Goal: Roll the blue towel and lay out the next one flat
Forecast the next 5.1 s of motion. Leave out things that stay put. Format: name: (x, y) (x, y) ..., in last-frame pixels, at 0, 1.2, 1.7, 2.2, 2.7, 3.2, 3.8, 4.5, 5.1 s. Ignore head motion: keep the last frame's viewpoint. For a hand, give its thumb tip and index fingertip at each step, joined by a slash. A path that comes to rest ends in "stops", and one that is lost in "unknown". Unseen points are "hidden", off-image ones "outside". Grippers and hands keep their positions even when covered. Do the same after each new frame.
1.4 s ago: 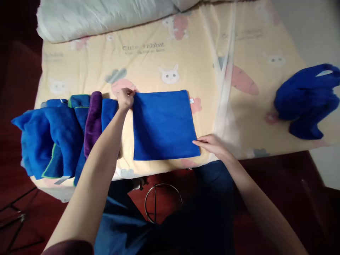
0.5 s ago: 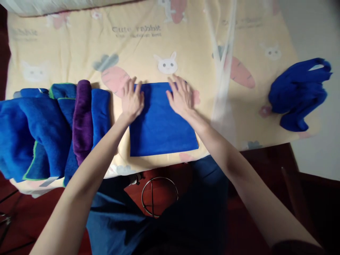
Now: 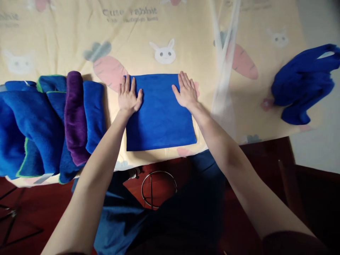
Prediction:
blue towel: (160, 113) (158, 110) (159, 111) (159, 115) (158, 118) (158, 116) (158, 122) (156, 124) (155, 122)
left hand: (143, 90)/(136, 78) (144, 107)/(137, 94) (160, 133)/(155, 119) (144, 147)/(135, 132) (135, 160)/(138, 147) (130, 150)/(136, 143) (124, 149)/(127, 150) (124, 146)/(126, 149) (126, 146)/(127, 153)
right hand: (174, 85)/(178, 74) (177, 101)/(181, 89) (158, 130)/(161, 115) (178, 136)/(184, 121) (189, 151)/(184, 140) (193, 143)/(185, 139) (192, 140)/(191, 136) (193, 133)/(191, 137) (191, 132)/(188, 131)

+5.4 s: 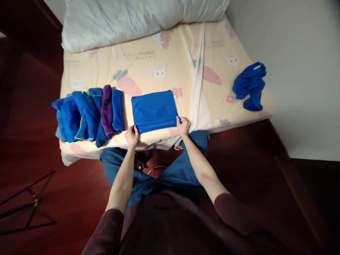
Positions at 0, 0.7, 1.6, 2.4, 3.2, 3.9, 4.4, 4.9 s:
left hand: (135, 126)/(136, 130) (135, 128)/(137, 127) (139, 133)/(140, 125) (135, 128)/(137, 126) (133, 127)/(133, 127) (135, 127)/(133, 125) (137, 130)/(141, 126) (140, 133)/(140, 123)
right hand: (177, 115)/(177, 119) (180, 116)/(178, 119) (175, 126)/(172, 119) (178, 119)/(177, 118) (177, 117)/(178, 119) (176, 117)/(178, 117) (177, 119)/(173, 120) (176, 126)/(171, 117)

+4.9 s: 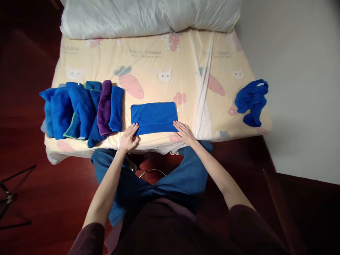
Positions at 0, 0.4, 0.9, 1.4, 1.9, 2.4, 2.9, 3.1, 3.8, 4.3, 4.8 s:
blue towel: (155, 118) (155, 117) (155, 123) (155, 125) (155, 127) (155, 127) (155, 127) (155, 126) (155, 124) (155, 131) (153, 130)
left hand: (138, 136)/(140, 125) (134, 133)/(141, 124) (132, 141)/(139, 133) (133, 134)/(133, 134) (132, 134)/(131, 133) (133, 135)/(131, 134) (133, 137)/(131, 136) (134, 136)/(130, 132) (134, 137)/(140, 128) (129, 142)/(135, 133) (131, 133)/(129, 130)
right hand: (176, 132)/(172, 123) (177, 127)/(170, 120) (179, 131)/(174, 128) (179, 127)/(179, 130) (179, 127)/(178, 128) (178, 128)/(178, 127) (177, 129)/(179, 125) (179, 129)/(177, 123) (179, 130)/(170, 124) (177, 132)/(174, 128) (175, 124)/(176, 126)

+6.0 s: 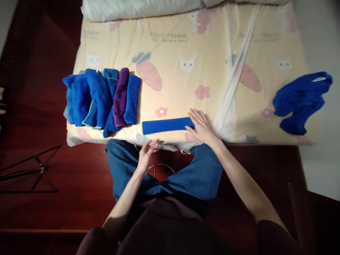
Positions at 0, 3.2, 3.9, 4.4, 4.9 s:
blue towel: (168, 125) (140, 87) (130, 83) (128, 82) (130, 88)
blue towel: (296, 97) (296, 97) (296, 97) (296, 97) (307, 90)
left hand: (154, 144)/(152, 140) (141, 91)/(126, 72) (151, 98)/(151, 91) (146, 99)/(153, 87) unknown
right hand: (186, 127)/(186, 112) (132, 114)/(142, 102) (130, 117)/(128, 111) (204, 113)/(203, 107) (278, 103)/(284, 101)

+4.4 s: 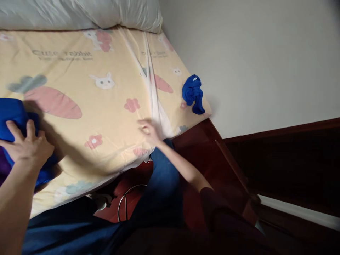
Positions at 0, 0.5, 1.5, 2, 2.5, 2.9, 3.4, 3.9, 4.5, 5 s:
blue towel: (15, 127) (20, 132) stops
blue towel: (191, 90) (195, 89) (152, 170) (140, 235) (148, 181) (135, 205) outside outside outside outside
blue towel: (198, 104) (198, 104) (198, 104) (198, 104) (188, 96) (199, 112) stops
right hand: (140, 129)/(137, 123) (185, 100)/(187, 98) (136, 227)/(123, 224) (164, 130)/(161, 129) (181, 89)/(181, 96) (147, 152)/(149, 149) (182, 138)/(182, 131) (179, 207)/(179, 204) (187, 180)/(182, 175) (210, 149)/(209, 145)

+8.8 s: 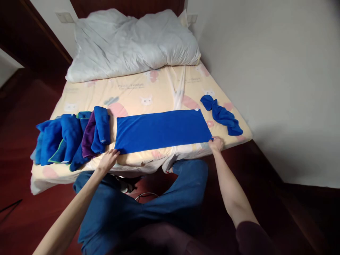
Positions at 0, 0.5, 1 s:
left hand: (114, 157)/(120, 155) (158, 138)/(158, 130) (150, 139)/(147, 131)
right hand: (211, 140)/(211, 138) (160, 135)/(158, 128) (165, 135)/(166, 127)

